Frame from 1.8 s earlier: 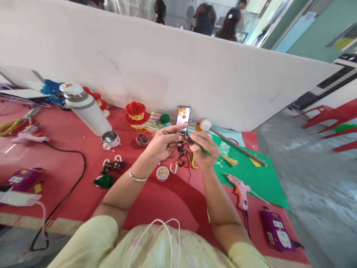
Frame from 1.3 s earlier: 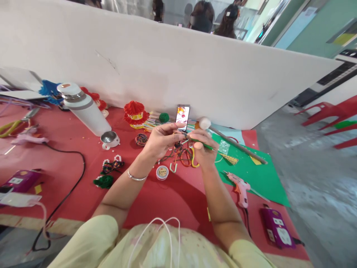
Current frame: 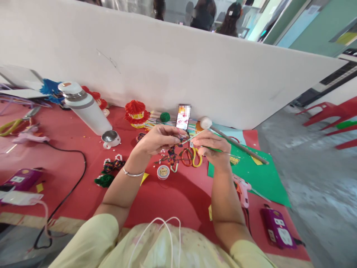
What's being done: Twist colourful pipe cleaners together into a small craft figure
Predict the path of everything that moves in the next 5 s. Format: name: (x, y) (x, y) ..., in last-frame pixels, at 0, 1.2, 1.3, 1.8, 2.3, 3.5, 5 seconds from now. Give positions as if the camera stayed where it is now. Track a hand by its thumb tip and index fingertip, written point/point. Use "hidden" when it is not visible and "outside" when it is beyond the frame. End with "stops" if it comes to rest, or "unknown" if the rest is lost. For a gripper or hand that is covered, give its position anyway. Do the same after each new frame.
green-handled crochet hook: (214, 150) (206, 152) (209, 147) (216, 149) (209, 146) (212, 144) (207, 148)
dark multicoloured crocheted yarn piece: (175, 150) (186, 148) (183, 152) (175, 152) (182, 151) stops
left hand: (181, 142)/(186, 134) (187, 138)/(189, 127) (185, 138)/(187, 127) (180, 142)/(186, 134) (187, 141)/(189, 132) (183, 143)/(188, 135) (180, 144)/(186, 142)
right hand: (196, 154)/(195, 144) (191, 149)/(191, 138) (193, 150)/(191, 139) (198, 155)/(195, 144) (197, 148)/(192, 141) (199, 143)/(194, 143) (192, 141)/(188, 146)

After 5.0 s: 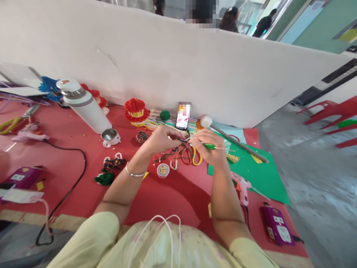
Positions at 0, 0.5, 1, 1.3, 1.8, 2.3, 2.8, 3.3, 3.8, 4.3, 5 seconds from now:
green-handled crochet hook: (208, 146) (205, 148) (206, 146) (198, 152) (209, 147) (206, 150) (197, 152) (200, 149) (207, 150) (213, 153) (215, 156)
dark multicoloured crocheted yarn piece: (181, 147) (184, 148) (181, 146) (184, 143) (177, 146) (176, 147) (180, 144) (181, 145) (176, 149) (175, 150) (172, 150)
left hand: (180, 143)/(186, 140) (188, 139)/(188, 132) (188, 135)/(186, 126) (187, 132)/(187, 124) (182, 131)/(182, 122) (183, 132)/(182, 123) (186, 130)/(184, 120) (186, 132)/(184, 119) (181, 134)/(183, 124) (181, 137)/(184, 129) (181, 141)/(186, 133)
right hand: (192, 139)/(188, 144) (190, 145)/(187, 135) (189, 143)/(186, 135) (184, 145)/(186, 136) (196, 145)/(190, 137) (190, 148)/(186, 143) (186, 147)/(184, 142) (186, 144)/(184, 139) (191, 150)/(186, 143) (196, 152)/(189, 148) (197, 152)/(191, 151)

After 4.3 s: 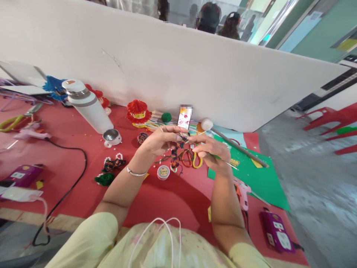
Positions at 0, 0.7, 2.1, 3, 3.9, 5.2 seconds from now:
green-handled crochet hook: (215, 156) (217, 159) (220, 154) (214, 145) (217, 146) (214, 152)
left hand: (183, 140)/(186, 132) (183, 143)/(188, 136) (184, 143)/(187, 134) (187, 133)/(186, 126) (188, 132)/(186, 125) (190, 133)/(190, 134)
right hand: (198, 155)/(191, 151) (198, 155)/(192, 154) (206, 150)/(198, 152) (197, 138)/(197, 134) (198, 137)/(197, 133) (192, 144)/(192, 141)

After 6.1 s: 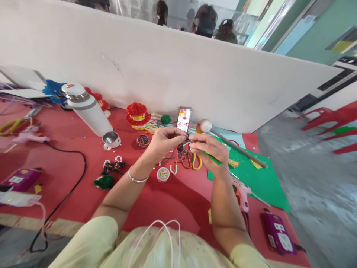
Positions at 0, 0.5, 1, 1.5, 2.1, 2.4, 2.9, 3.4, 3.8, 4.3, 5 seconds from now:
green-handled crochet hook: (213, 159) (214, 159) (217, 158) (218, 156) (214, 152) (225, 147) (209, 150) (204, 152) (206, 154) (206, 151) (216, 146)
dark multicoloured crocheted yarn piece: (182, 150) (182, 153) (180, 166) (183, 160) (193, 152) (207, 151) (189, 154) (187, 154) (187, 153) (184, 151) (178, 150)
left hand: (186, 137)/(186, 137) (186, 141)/(188, 137) (188, 159)/(182, 155) (191, 152)/(182, 149) (195, 156)/(180, 153) (183, 143)/(182, 137) (193, 139)/(187, 113) (189, 141)/(178, 110) (190, 140)/(186, 116) (189, 140)/(186, 119) (183, 143)/(187, 132)
right hand: (191, 150)/(188, 145) (191, 152)/(187, 148) (199, 164)/(193, 160) (195, 156)/(192, 152) (197, 142)/(194, 138) (211, 137)/(206, 136) (193, 143)/(193, 135) (193, 145)/(194, 133) (192, 146)/(194, 136) (193, 142)/(191, 136) (204, 143)/(198, 144)

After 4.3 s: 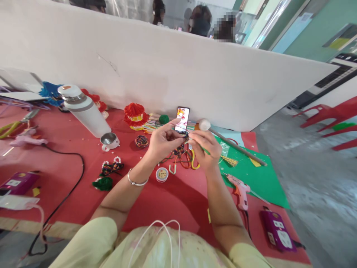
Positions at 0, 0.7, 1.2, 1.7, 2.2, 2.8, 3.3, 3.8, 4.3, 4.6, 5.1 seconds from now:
green-handled crochet hook: (204, 150) (214, 145) (212, 145) (207, 149) (208, 148) (209, 146) (209, 150) (206, 155) (208, 146) (202, 148) (205, 150)
dark multicoloured crocheted yarn piece: (182, 150) (176, 150) (178, 150) (183, 148) (184, 149) (176, 156) (178, 152) (182, 154) (181, 163) (181, 152) (181, 151)
left hand: (186, 140)/(183, 119) (181, 143)/(185, 132) (183, 143)/(185, 127) (183, 139)/(180, 116) (187, 141)/(182, 116) (182, 146)/(186, 131) (179, 143)/(183, 128) (180, 143)/(184, 131) (184, 149)/(189, 139) (185, 140)/(185, 125) (188, 137)/(185, 126)
right hand: (190, 142)/(188, 135) (201, 142)/(195, 143) (202, 143)/(194, 141) (194, 143)/(189, 136) (195, 142)/(189, 137) (197, 145)/(191, 144) (192, 146)/(186, 145) (186, 152)/(182, 145) (202, 147)/(190, 148) (187, 144)/(183, 137) (193, 145)/(191, 137)

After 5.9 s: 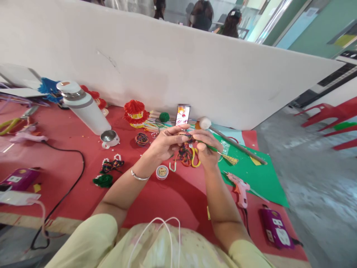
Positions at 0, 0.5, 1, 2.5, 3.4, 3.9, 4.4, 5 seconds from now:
green-handled crochet hook: (210, 147) (213, 149) (216, 151) (202, 153) (216, 148) (217, 146) (202, 150) (214, 143)
dark multicoloured crocheted yarn piece: (185, 151) (175, 153) (174, 153) (180, 147) (175, 150) (175, 153) (184, 148) (177, 147)
left hand: (188, 138)/(188, 127) (183, 144)/(187, 131) (182, 146)/(187, 136) (187, 133)/(183, 113) (182, 136)/(184, 123) (184, 143)/(189, 131) (188, 137)/(187, 121) (184, 138)/(186, 130)
right hand: (197, 148)/(191, 138) (202, 151)/(192, 143) (204, 154)/(194, 146) (188, 147)/(189, 136) (200, 150)/(196, 140) (206, 150)/(196, 145) (189, 144)/(191, 135) (204, 138)/(196, 140)

